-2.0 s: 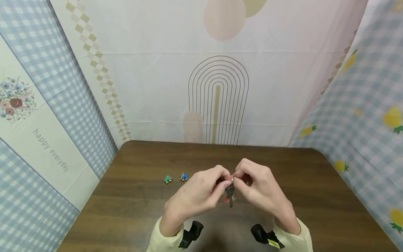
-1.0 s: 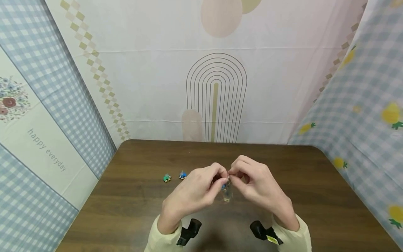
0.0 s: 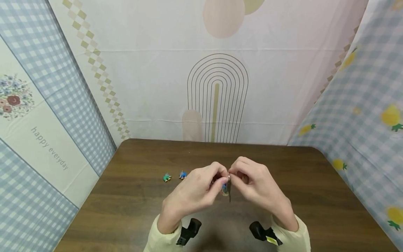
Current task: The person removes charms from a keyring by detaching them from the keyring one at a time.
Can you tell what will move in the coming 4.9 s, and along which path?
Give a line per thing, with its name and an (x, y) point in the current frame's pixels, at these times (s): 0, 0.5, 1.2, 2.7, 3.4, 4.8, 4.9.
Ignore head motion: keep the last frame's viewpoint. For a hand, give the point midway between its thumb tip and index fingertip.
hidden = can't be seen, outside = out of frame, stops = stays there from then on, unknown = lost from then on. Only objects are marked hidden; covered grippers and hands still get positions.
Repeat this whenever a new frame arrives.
metal keyring with key: (229, 187) (231, 182) (235, 174) stops
blue enamel charm: (225, 188) (224, 183) (208, 161) (186, 180) (182, 184) stops
pastel charm with gold clasp: (225, 193) (228, 189) (230, 181) stops
left hand: (227, 180) (225, 178) (206, 159) (188, 174) (184, 177) (195, 162) (199, 162)
right hand: (231, 177) (235, 174) (239, 167) (241, 169) (240, 168) (236, 166) (236, 166)

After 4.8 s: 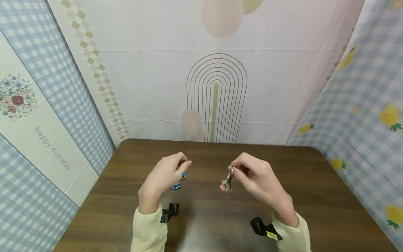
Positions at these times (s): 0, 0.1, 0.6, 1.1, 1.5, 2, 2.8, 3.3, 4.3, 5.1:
metal keyring with key: (230, 178) (230, 178) (230, 178) (230, 179) (231, 178) (230, 179) (231, 174) (233, 174) (229, 171) (227, 168)
pastel charm with gold clasp: (224, 186) (224, 186) (225, 185) (226, 186) (228, 188) (226, 184) (226, 176) (222, 174) (216, 173) (215, 176)
left hand: (191, 165) (195, 166) (213, 172) (226, 179) (230, 179) (227, 179) (233, 172) (230, 175) (227, 171) (221, 175)

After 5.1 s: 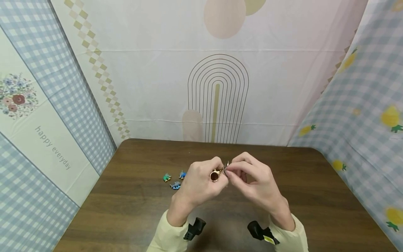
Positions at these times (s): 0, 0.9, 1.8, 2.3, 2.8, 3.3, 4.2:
pastel charm with gold clasp: (215, 176) (217, 168) (220, 175) (218, 186) (213, 191) (215, 183) (219, 169)
left hand: (222, 175) (228, 166) (229, 171) stops
right hand: (228, 172) (236, 168) (239, 175) (234, 175) (229, 174) (229, 174) (232, 170)

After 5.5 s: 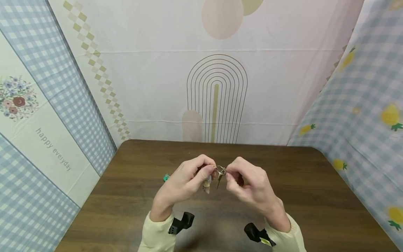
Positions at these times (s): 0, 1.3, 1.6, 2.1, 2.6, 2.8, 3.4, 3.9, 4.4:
pastel charm with gold clasp: (208, 182) (212, 166) (211, 167) (211, 170) (209, 164) (209, 165) (214, 167) (213, 166) (211, 166)
left hand: (216, 172) (222, 161) (222, 163) (224, 167) (220, 162) (220, 163) (225, 163) stops
right hand: (231, 177) (235, 171) (233, 170) (232, 171) (229, 166) (227, 165) (229, 163) (233, 167) (231, 167)

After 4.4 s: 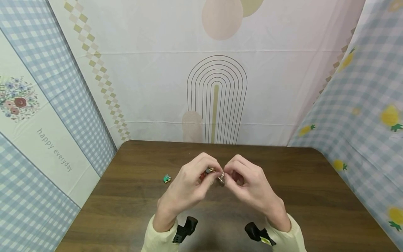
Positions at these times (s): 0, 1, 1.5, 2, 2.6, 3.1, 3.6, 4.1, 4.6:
metal keyring with key: (222, 178) (223, 179) (225, 178) (223, 178) (222, 177) (223, 177) (224, 176) (225, 174) (230, 168)
right hand: (228, 175) (226, 174) (229, 174) (227, 174) (226, 171) (227, 172) (229, 172) (230, 170) (235, 165)

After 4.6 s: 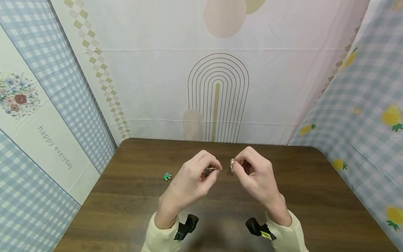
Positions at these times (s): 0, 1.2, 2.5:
metal keyring with key: (231, 167) (247, 172) hidden
pastel charm with gold clasp: (207, 172) (200, 179) (195, 185)
left hand: (219, 170) (206, 173) (202, 175)
right hand: (236, 164) (252, 167) (271, 181)

